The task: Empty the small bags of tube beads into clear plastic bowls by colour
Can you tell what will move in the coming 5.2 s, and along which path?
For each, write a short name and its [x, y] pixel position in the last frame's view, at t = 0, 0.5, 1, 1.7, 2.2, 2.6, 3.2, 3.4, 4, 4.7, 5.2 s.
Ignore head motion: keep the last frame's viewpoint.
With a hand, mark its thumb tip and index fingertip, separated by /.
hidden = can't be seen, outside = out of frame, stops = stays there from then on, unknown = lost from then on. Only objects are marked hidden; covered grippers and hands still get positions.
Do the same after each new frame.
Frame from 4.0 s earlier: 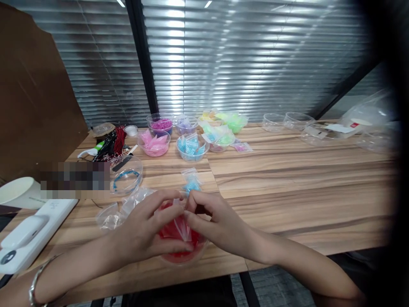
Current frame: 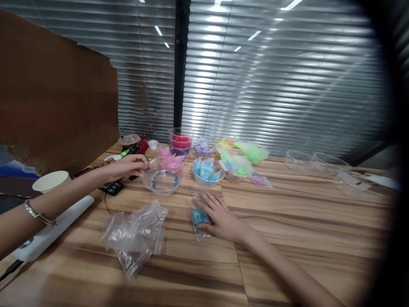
clear bowl with loose dark blue beads: [163, 177] [183, 200] [174, 209] [203, 254] [206, 256] [206, 256] [206, 256] [206, 256] [199, 255] [203, 249] [202, 261]
small zip bag of light blue beads: [201, 217] [243, 204] [245, 199] stops
pile of empty clear zip bags: [135, 235] [135, 235] [135, 235] [135, 235] [140, 233] [160, 216] [166, 216] [165, 219] [150, 242] stops
left hand: [150, 167]/[148, 167] [166, 183]/[163, 185] [154, 190]/[148, 193] [181, 242]/[178, 235] [150, 249]/[156, 217] [186, 210]/[184, 189] [182, 202]/[185, 190] [177, 202]/[187, 192] [182, 248]/[187, 204] [188, 259]/[201, 220] [187, 230]/[201, 219]
right hand: [200, 227]/[195, 200] [243, 208]/[242, 191] [192, 214]/[182, 210] [184, 161]/[181, 158] [203, 176]/[199, 174] [220, 202]/[215, 195] [213, 201]/[210, 197] [219, 201]/[215, 196] [199, 262]/[188, 266] [212, 253]/[204, 258] [209, 293]/[206, 306]

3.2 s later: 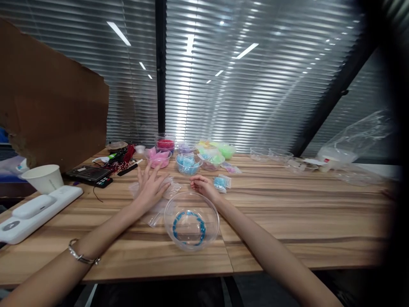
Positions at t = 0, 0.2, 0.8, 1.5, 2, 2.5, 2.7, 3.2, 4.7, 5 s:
clear bowl with loose dark blue beads: [191, 222] [191, 222] [185, 223] [189, 225] [187, 226] [190, 226] [189, 227] [200, 226] [196, 202] [197, 203]
pile of empty clear zip bags: [155, 195] [153, 197] [142, 192] stops
left hand: [168, 184]/[170, 175] [163, 185]/[172, 175] [167, 195]/[171, 171] [173, 203]/[182, 182] [172, 190]/[183, 187] [173, 192]/[184, 188] [173, 193]/[184, 188] [176, 199]/[185, 189] [171, 208]/[182, 187] [171, 208]/[182, 189]
right hand: [194, 182]/[192, 180] [198, 179]/[195, 177] [183, 217]/[174, 221] [194, 217]/[188, 223] [192, 235]/[190, 246] [193, 237]/[191, 246] [193, 237]/[191, 246] [196, 232]/[193, 239] [204, 198]/[192, 196] [204, 201]/[200, 201]

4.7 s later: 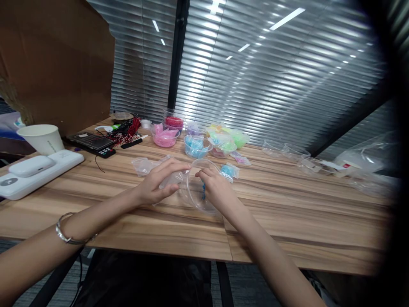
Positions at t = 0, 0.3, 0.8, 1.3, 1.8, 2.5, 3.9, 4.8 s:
clear bowl with loose dark blue beads: [201, 186] [202, 187] [199, 191] [199, 190] [198, 191] [197, 192] [193, 193] [188, 192]
left hand: [178, 189]/[192, 169] [178, 189]/[192, 170] [182, 191]/[198, 175] [182, 187]/[193, 176] [184, 182]/[190, 174] [184, 181]/[189, 174] [179, 180]/[179, 183] [170, 152]/[176, 154]
right hand: [210, 183]/[197, 179] [210, 186]/[204, 185] [203, 190]/[202, 197] [206, 195]/[197, 201] [199, 199]/[187, 204] [195, 208]/[189, 204] [204, 168]/[205, 165] [199, 172]/[200, 168]

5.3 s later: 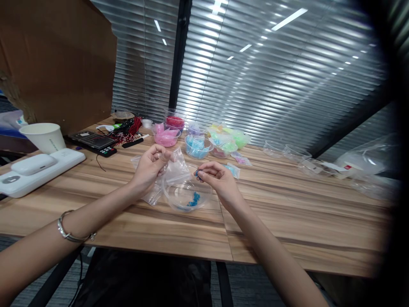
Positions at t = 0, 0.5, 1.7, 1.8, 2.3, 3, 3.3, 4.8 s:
small clear zip bag: [175, 169] [181, 170] [183, 177] [183, 177] [184, 179] [170, 169] [163, 158] [184, 177]
left hand: [171, 152]/[165, 156] [179, 161]/[178, 147] [191, 192]/[194, 170] [191, 190]/[193, 170] [189, 190]/[198, 168] [184, 178]/[181, 151] [171, 168]/[156, 140] [190, 191]/[191, 159]

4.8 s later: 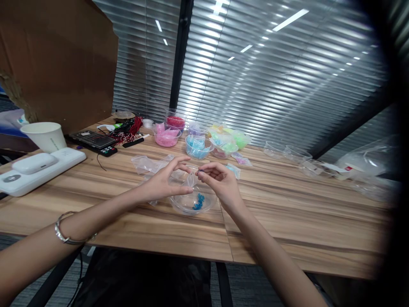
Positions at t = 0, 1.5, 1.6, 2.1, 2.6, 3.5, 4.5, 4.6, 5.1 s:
left hand: [191, 191]/[192, 159] [191, 189]/[194, 164] [191, 188]/[194, 164] [192, 187]/[194, 165] [192, 186]/[194, 165] [191, 186]/[194, 167] stops

